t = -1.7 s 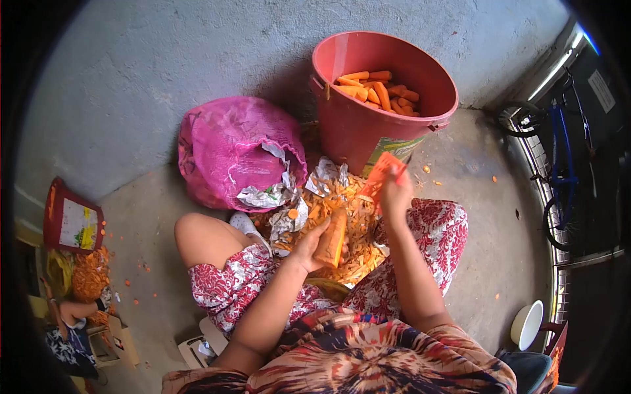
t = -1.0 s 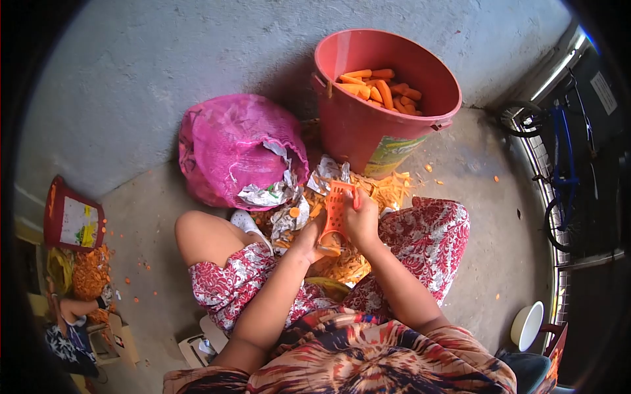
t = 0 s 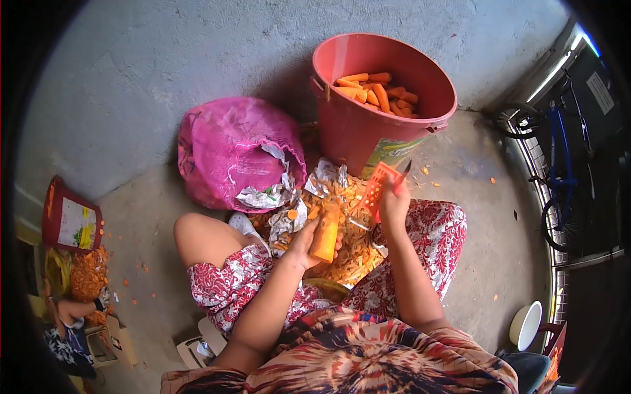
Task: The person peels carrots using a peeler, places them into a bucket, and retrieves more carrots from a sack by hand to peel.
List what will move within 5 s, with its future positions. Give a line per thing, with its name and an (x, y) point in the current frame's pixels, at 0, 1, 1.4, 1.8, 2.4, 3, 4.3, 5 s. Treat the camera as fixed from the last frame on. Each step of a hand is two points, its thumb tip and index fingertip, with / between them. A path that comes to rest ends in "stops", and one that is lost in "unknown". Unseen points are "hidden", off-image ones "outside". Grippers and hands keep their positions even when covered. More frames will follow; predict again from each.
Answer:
orange plastic peeler: (377, 189) (385, 173) (336, 213) (368, 178) (369, 191) (341, 204) (341, 246) (338, 255)
small red-handled knife: (402, 177) (401, 170) (362, 198) (387, 175) (393, 180) (364, 194) (336, 224) (342, 212)
thick carrot: (325, 232) (335, 245) (327, 250) (338, 246) (325, 229) (327, 245) (314, 222) (320, 231)
left hand: (320, 214)/(337, 223) (330, 228)/(347, 241) (326, 216)/(341, 220) (332, 228)/(348, 241) (337, 233)/(330, 220) (323, 220)/(340, 232) (314, 231)/(308, 214) (337, 237)/(332, 224)
right hand: (389, 177)/(382, 181) (399, 166)/(396, 171) (346, 196)/(347, 204) (381, 170)/(381, 173) (381, 179)/(376, 182) (355, 188)/(357, 198) (338, 234)/(341, 232) (329, 238)/(331, 238)

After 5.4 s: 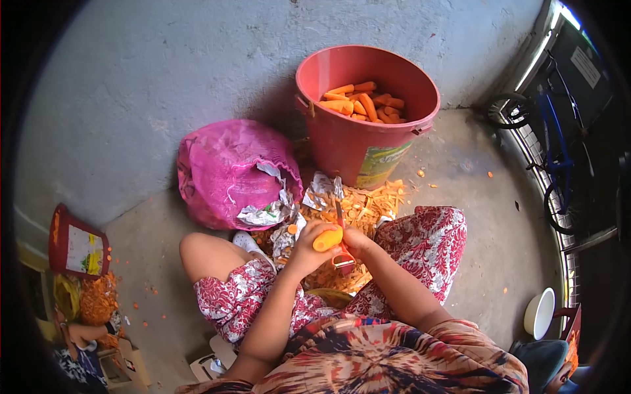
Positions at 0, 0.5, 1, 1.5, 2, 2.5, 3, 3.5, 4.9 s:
orange plastic peeler: (343, 259) (338, 249) (335, 257) (336, 257) (338, 261) (342, 259) (347, 272) (344, 272) (313, 249)
small red-handled knife: (339, 215) (341, 220) (328, 234) (329, 235) (331, 240) (334, 237) hidden hidden hidden
thick carrot: (327, 239) (321, 239) (311, 230) (311, 233) (311, 247) (314, 254) (321, 242) (360, 129) (336, 106)
left hand: (337, 252)/(333, 232) (327, 255)/(320, 236) (325, 237)/(316, 225) (327, 237)/(318, 230) (325, 249)/(323, 245) (329, 261)/(330, 260) (329, 257)/(323, 243) (365, 140)/(353, 119) (220, 129)/(215, 129)
right hand: (331, 224)/(323, 225) (336, 224)/(335, 226) (335, 244)/(335, 240) (336, 244)/(336, 240) (333, 245)/(337, 242) (335, 242)/(338, 239) (342, 264)/(345, 264) (336, 263)/(339, 262) (306, 239)/(310, 239)

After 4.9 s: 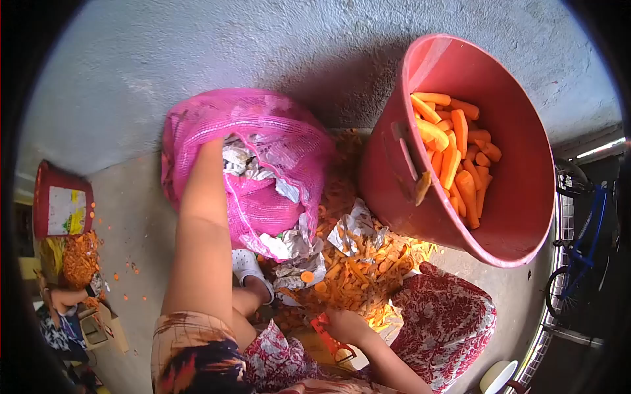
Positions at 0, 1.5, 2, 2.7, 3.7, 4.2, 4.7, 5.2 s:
orange plastic peeler: (330, 337) (335, 345) (400, 354) (374, 371) (375, 374) (376, 363) (394, 373) (435, 321)
small red-handled knife: hidden hidden (444, 335) (411, 355) (416, 360) (409, 352) (438, 362) (457, 320)
long tapered carrot: hidden (258, 197) (335, 337) (354, 369) (357, 373) (356, 376) (357, 367) (365, 373)
left hand: (230, 103)/(222, 100) (243, 158)/(257, 158) (336, 319)/(356, 320) (364, 355)/(379, 358) (366, 355)/(381, 359) (365, 359)/(381, 365) (362, 354)/(379, 356) (370, 361)/(377, 374)
right hand: (325, 324)/(329, 318) (335, 331)/(340, 323) (429, 335)/(415, 339) (399, 357)/(385, 356) (401, 363)/(394, 363) (406, 351)/(397, 346) (421, 361)/(409, 358) (457, 319)/(446, 316)

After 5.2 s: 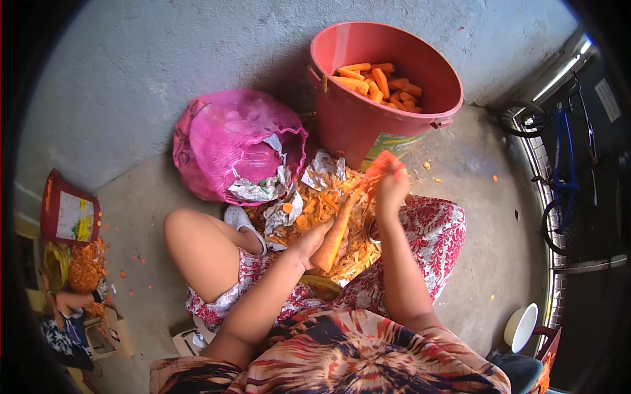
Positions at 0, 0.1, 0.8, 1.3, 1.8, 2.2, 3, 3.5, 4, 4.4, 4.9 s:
orange plastic peeler: (377, 173) (389, 167) (364, 184) (334, 212) (381, 174) (337, 211) (340, 208) (380, 177) (338, 210) (346, 199) (348, 204)
small red-handled knife: (396, 169) (416, 164) (386, 176) (359, 188) (402, 168) (364, 185) (368, 183) (400, 169) (364, 185) (371, 186) (375, 183)
long tapered carrot: (334, 234) (331, 236) (331, 241) (324, 244) (334, 241) (323, 236) (324, 230) (332, 235) (324, 226) (330, 237) (326, 226)
left hand: (334, 217)/(346, 234) (331, 216)/(342, 230) (336, 221)/(345, 238) (327, 212)/(341, 215) (332, 223)/(344, 236) (327, 212)/(339, 214) (322, 210)/(337, 216) (331, 220)/(345, 230) (322, 206)/(340, 210) (329, 215)/(345, 225) (326, 209)/(340, 216)
right hand: (392, 164)/(386, 170) (407, 158)/(396, 164) (380, 170)/(374, 171) (346, 188)/(342, 197) (396, 165)/(391, 168) (350, 185)/(341, 194) (354, 185)/(345, 188) (396, 165)/(392, 167) (351, 187)/(344, 195) (365, 187)/(359, 184) (361, 181)/(352, 188)

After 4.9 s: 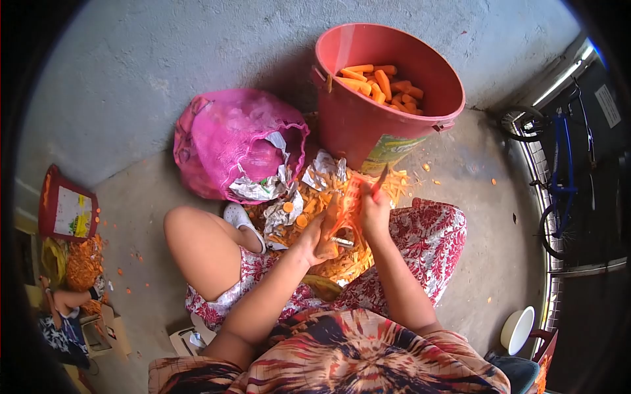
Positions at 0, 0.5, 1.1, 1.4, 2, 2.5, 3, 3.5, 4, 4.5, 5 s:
orange plastic peeler: (351, 205) (336, 216) (392, 175) (367, 192) (370, 177) (340, 200) (340, 199) (339, 206) (394, 175) (336, 205) (368, 185)
small red-handled knife: (379, 184) (398, 178) (417, 171) (392, 174) (400, 173) (373, 182) (366, 190) (368, 193) (422, 176) (359, 196) (396, 177)
long tapered carrot: (328, 227) (327, 237) (333, 235) (328, 226) (313, 218) (317, 215) (319, 232) (318, 234) (323, 224) (318, 236) (320, 225)
left hand: (329, 209)/(343, 216) (325, 210)/(343, 212) (328, 213)/(340, 229) (322, 208)/(337, 215) (307, 205)/(319, 207) (314, 204)/(329, 208) (320, 214)/(330, 223) (319, 214)/(333, 219) (322, 217)/(332, 223) (320, 216)/(333, 223) (318, 208)/(331, 217)
right hand: (364, 182)/(355, 189) (344, 193)/(344, 202) (403, 169)/(396, 167) (377, 173)/(372, 175) (377, 172)/(379, 169) (348, 188)/(348, 182) (351, 189)/(359, 195) (347, 193)/(350, 186) (401, 171)/(403, 172) (345, 192)/(355, 198) (376, 180)/(379, 179)

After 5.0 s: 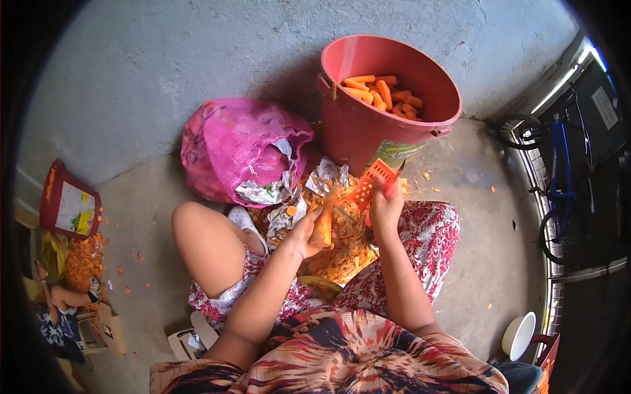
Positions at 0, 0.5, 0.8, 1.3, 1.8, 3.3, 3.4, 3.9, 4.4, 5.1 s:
orange plastic peeler: (370, 184) (380, 180) (361, 186) (373, 183) (387, 178) (421, 173) (410, 174) (373, 200) (363, 203) (351, 236)
small red-handled knife: (395, 176) (405, 176) (381, 185) (397, 179) (415, 177) (442, 177) (436, 172) (396, 175) (377, 188) hidden
long tapered carrot: (323, 223) (329, 222) (328, 235) (332, 235) (338, 226) (341, 213) (338, 209) (330, 215) (325, 211) (330, 201)
left hand: (322, 206)/(334, 215) (340, 227)/(339, 218) (342, 237)/(341, 228) (341, 238)/(348, 236) (344, 233)/(346, 230) (342, 226)/(334, 217) (340, 222)/(332, 216) (331, 212)/(336, 219) (330, 210)/(331, 216) (333, 214)/(328, 208)
right hand: (377, 180)/(380, 179) (390, 175)/(391, 172) (367, 180)/(374, 188) (383, 175)/(386, 173) (397, 174)/(400, 177) (431, 168)/(431, 172) (423, 168)/(422, 167) (385, 176)/(369, 173) (366, 191)/(360, 189) (342, 224)/(342, 229)

